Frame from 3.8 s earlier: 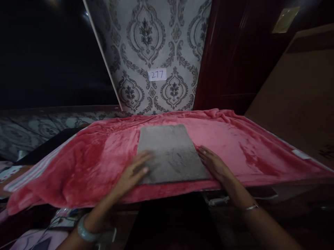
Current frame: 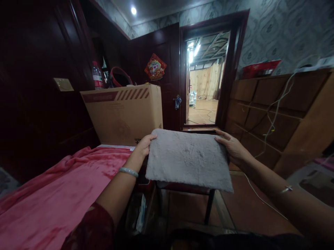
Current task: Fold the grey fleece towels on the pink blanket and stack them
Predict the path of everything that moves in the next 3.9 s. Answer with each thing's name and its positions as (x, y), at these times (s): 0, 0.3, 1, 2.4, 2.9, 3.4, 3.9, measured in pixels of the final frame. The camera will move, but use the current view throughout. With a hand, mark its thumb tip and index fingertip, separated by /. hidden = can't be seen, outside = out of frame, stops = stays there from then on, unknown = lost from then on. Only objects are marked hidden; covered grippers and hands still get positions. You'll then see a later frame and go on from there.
grey fleece towel: (188, 158) (187, 158) (185, 159) (188, 162) (193, 168) (193, 168) hidden
right hand: (213, 138)/(212, 133) (212, 140)/(208, 135) (191, 159)/(187, 137) (196, 160)/(194, 137) (180, 183)/(169, 164) outside/(53, 237) (65, 248)/(61, 236)

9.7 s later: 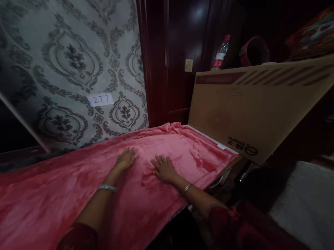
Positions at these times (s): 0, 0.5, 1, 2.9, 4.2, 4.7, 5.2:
pink fleece blanket: (115, 191) (143, 167) hidden (145, 161) (143, 165) (146, 162) (140, 168)
right hand: (154, 173)/(152, 162) (184, 128)/(184, 125) unknown

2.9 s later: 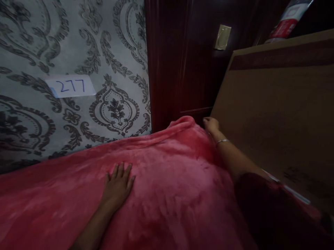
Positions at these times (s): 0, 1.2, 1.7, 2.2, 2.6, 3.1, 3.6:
pink fleece blanket: (138, 194) (138, 188) (141, 190) (128, 208) (104, 211) outside outside
left hand: (130, 178)/(130, 166) (130, 178)/(129, 166) (131, 174)/(129, 164) (132, 174)/(131, 164) (128, 242)/(136, 211) outside unknown
right hand: (203, 120)/(204, 116) (183, 134)/(184, 128) (222, 152)/(223, 154) (247, 166)/(250, 167) (280, 186)/(279, 184) (198, 204)/(197, 184) outside/(210, 247)

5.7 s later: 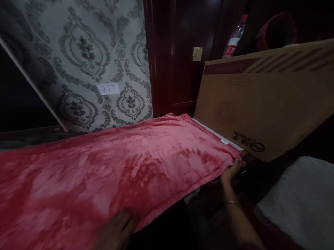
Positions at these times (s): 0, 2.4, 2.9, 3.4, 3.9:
pink fleece blanket: (112, 174) (105, 173) (132, 160) (137, 155) (140, 154)
right hand: (227, 162)/(232, 156) (179, 161)/(176, 161) (194, 126)/(196, 125) (188, 123)/(191, 125) (190, 123)/(191, 124)

